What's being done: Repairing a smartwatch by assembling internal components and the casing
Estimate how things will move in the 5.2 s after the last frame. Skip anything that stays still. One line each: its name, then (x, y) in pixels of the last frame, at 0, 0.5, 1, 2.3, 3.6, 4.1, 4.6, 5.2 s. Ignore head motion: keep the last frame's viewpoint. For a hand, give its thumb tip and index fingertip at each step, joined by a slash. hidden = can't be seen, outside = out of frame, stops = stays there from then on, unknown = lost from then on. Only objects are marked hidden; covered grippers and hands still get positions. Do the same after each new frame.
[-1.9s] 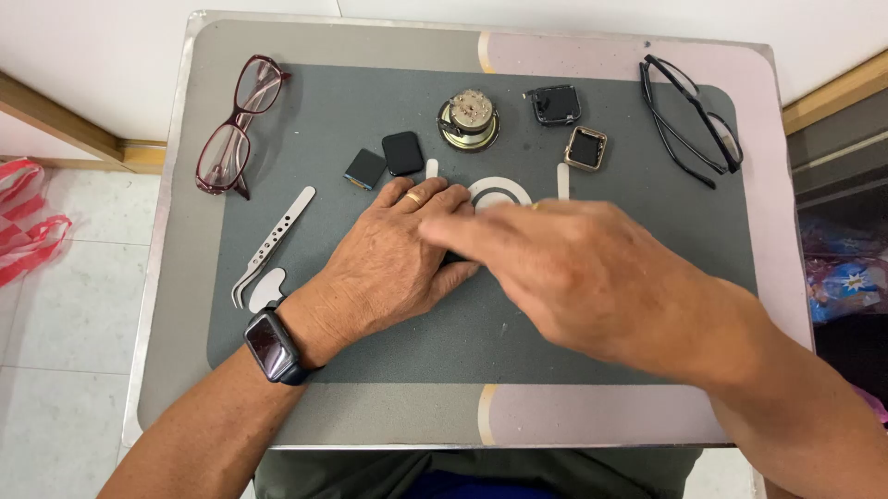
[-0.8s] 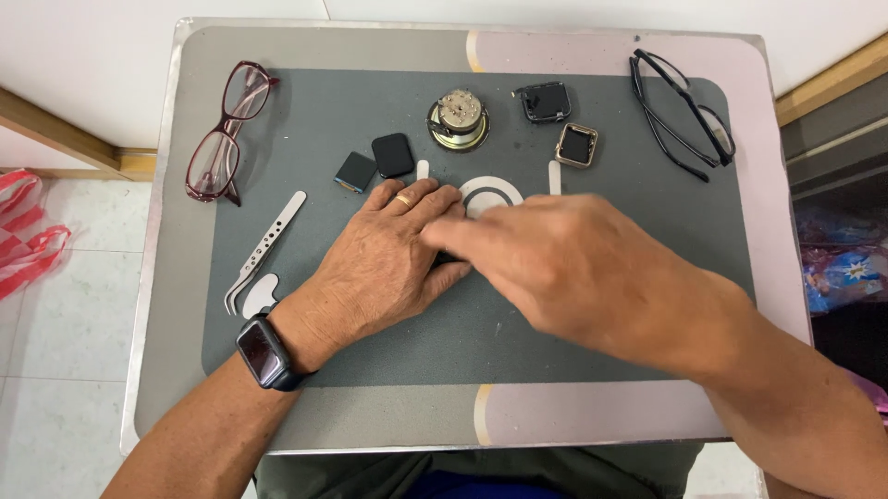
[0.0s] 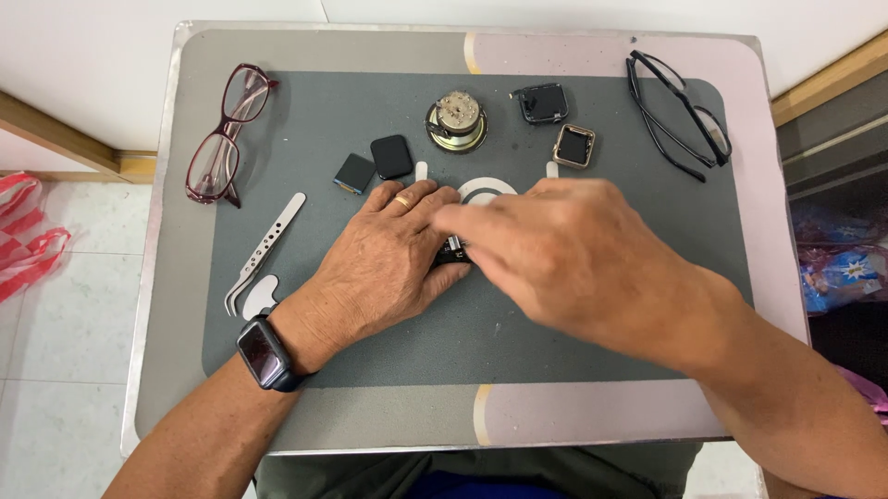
open black smartwatch body: (452, 247) (451, 248) (453, 247) (454, 249) (460, 248) (465, 251) (470, 253) (460, 246)
left hand: (470, 268)/(459, 211) (477, 264)/(464, 212) (471, 268)/(462, 211) (466, 265)/(454, 204) (431, 246)/(421, 198) (483, 259)/(474, 215) (486, 264)/(475, 207) (456, 262)/(462, 206)
right hand: (467, 229)/(444, 223) (472, 244)/(438, 240) (468, 227)/(462, 227) (469, 242)/(467, 239) (489, 264)/(526, 271) (491, 263)/(498, 276) (496, 257)/(502, 246) (508, 234)/(483, 228)

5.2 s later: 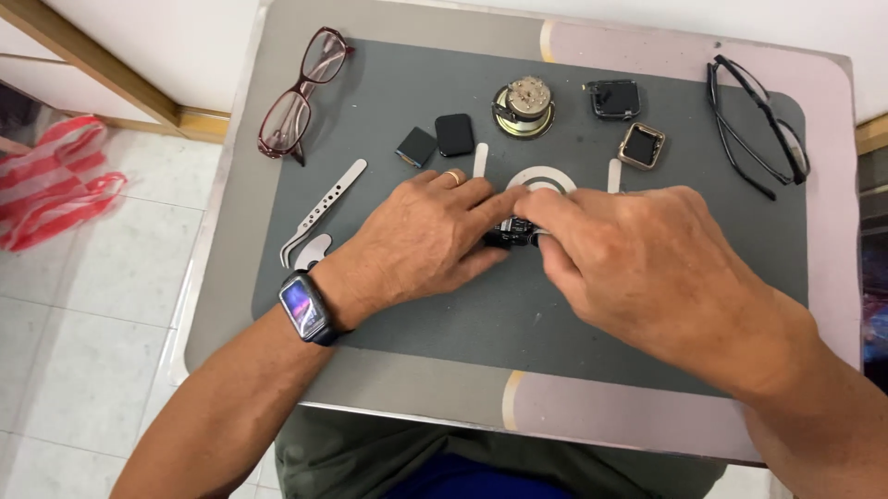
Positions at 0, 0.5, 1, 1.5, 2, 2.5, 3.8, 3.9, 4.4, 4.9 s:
left hand: (503, 248)/(519, 192) (506, 240)/(491, 208) (509, 240)/(511, 189) (516, 230)/(515, 189) (509, 241)/(496, 201) (517, 235)/(512, 194) (507, 243)/(486, 213) (508, 242)/(511, 189) stops
right hand: (566, 224)/(541, 215) (528, 230)/(484, 191) (534, 195)/(513, 179) (531, 232)/(477, 211) (531, 199)/(500, 179) (511, 211)/(480, 200) (519, 208)/(492, 188) (519, 194)/(506, 172) (535, 223)/(470, 189) (528, 193)/(512, 155)

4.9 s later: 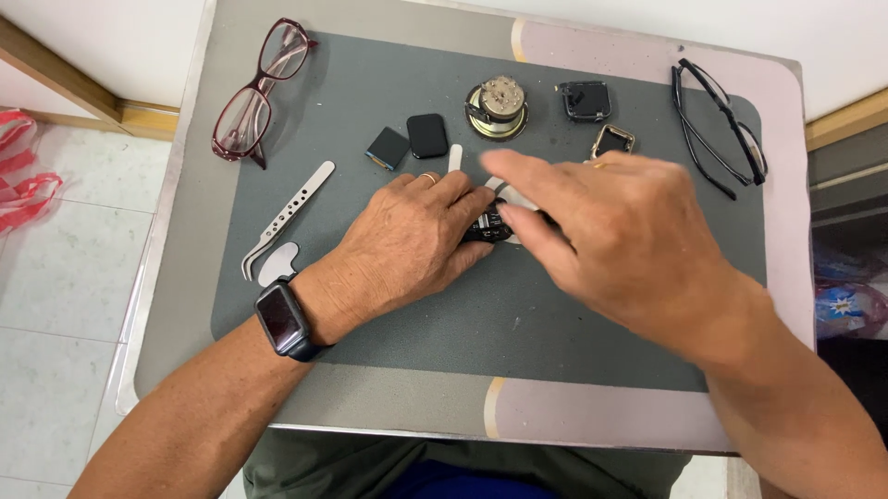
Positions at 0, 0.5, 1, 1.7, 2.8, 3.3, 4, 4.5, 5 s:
left hand: (489, 248)/(487, 197) (491, 246)/(478, 204) (488, 248)/(487, 191) (489, 250)/(488, 197) (486, 249)/(466, 217) (489, 249)/(480, 204) (489, 251)/(489, 194) (488, 250)/(479, 206) (488, 248)/(484, 200)
right hand: (510, 197)/(494, 159) (513, 233)/(453, 203) (505, 203)/(497, 188) (505, 203)/(494, 186) (527, 229)/(448, 188) (502, 215)/(472, 178) (506, 223)/(489, 176) (522, 235)/(462, 182) (503, 231)/(497, 164)

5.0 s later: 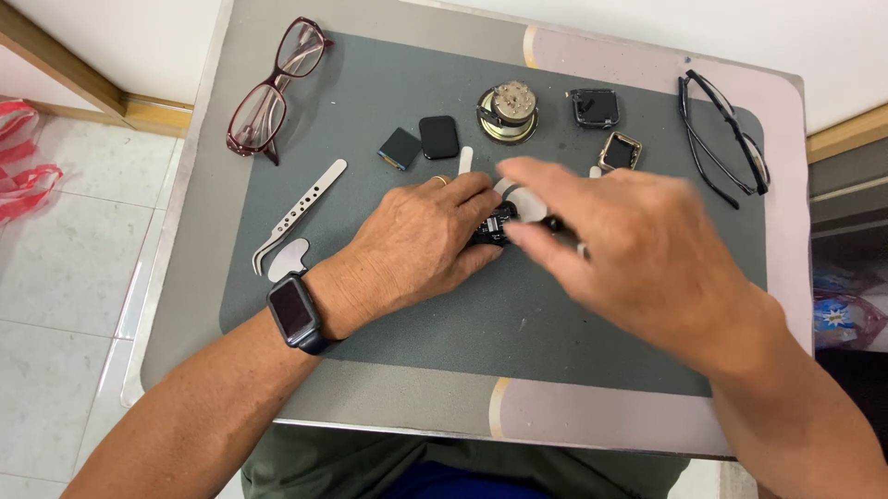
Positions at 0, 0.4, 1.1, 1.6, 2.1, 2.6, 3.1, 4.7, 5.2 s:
open black smartwatch body: (494, 225) (496, 224) (495, 225) (487, 231) (495, 227) (485, 230) (477, 234) (578, 249) (517, 216)
small black screwdriver: (555, 226) (555, 226) (555, 225) (559, 223) (563, 221) hidden hidden hidden (590, 224)
left hand: (495, 250)/(492, 203) (495, 249)/(497, 197) (493, 250)/(497, 196) (491, 250)/(478, 212) (491, 252)/(493, 202) (496, 249)/(482, 218) (495, 246)/(493, 207) unknown
right hand: (513, 232)/(510, 166) (528, 215)/(507, 182) (523, 221)/(493, 179) (522, 229)/(482, 199) (517, 211)/(515, 183) (531, 201)/(500, 187) (519, 229)/(509, 189) (574, 240)/(604, 199) (585, 205)/(577, 168)

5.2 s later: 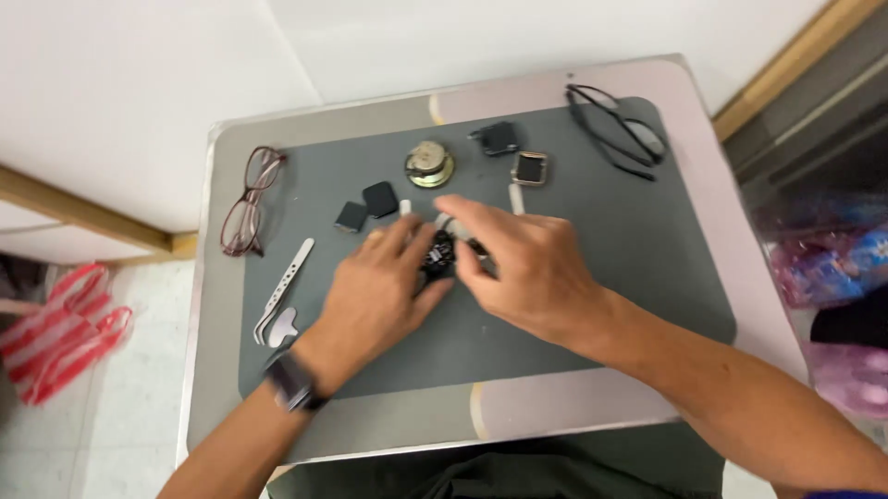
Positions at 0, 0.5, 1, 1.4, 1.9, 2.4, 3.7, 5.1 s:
open black smartwatch body: (438, 254) (436, 256) (443, 280) (443, 284) (444, 280) (446, 281) hidden (442, 277)
small black screwdriver: (476, 247) (462, 258) (455, 273) hidden hidden hidden hidden (451, 268)
left hand: (448, 277)/(434, 231) (449, 275)/(427, 226) (459, 286)/(440, 252) (466, 292)/(434, 263) (463, 293)/(435, 264) (466, 294)/(434, 267) (459, 288)/(428, 266) (457, 296)/(431, 262)
right hand: (472, 233)/(446, 208) (452, 252)/(442, 228) (440, 258)/(392, 235) (445, 269)/(430, 266) (438, 260)/(433, 250) (436, 269)/(398, 246) (444, 267)/(389, 257) (443, 277)/(413, 248)

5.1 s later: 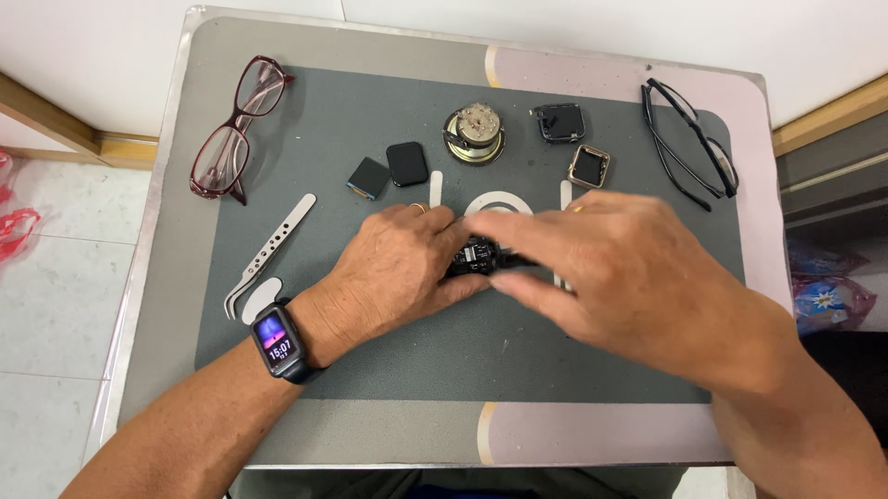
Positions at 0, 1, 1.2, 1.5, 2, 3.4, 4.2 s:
right hand: (503, 266)/(478, 226) (488, 253)/(468, 219) (507, 262)/(444, 230) (509, 259)/(458, 232) (493, 259)/(462, 227) (510, 246)/(489, 223) (521, 276)/(451, 253)

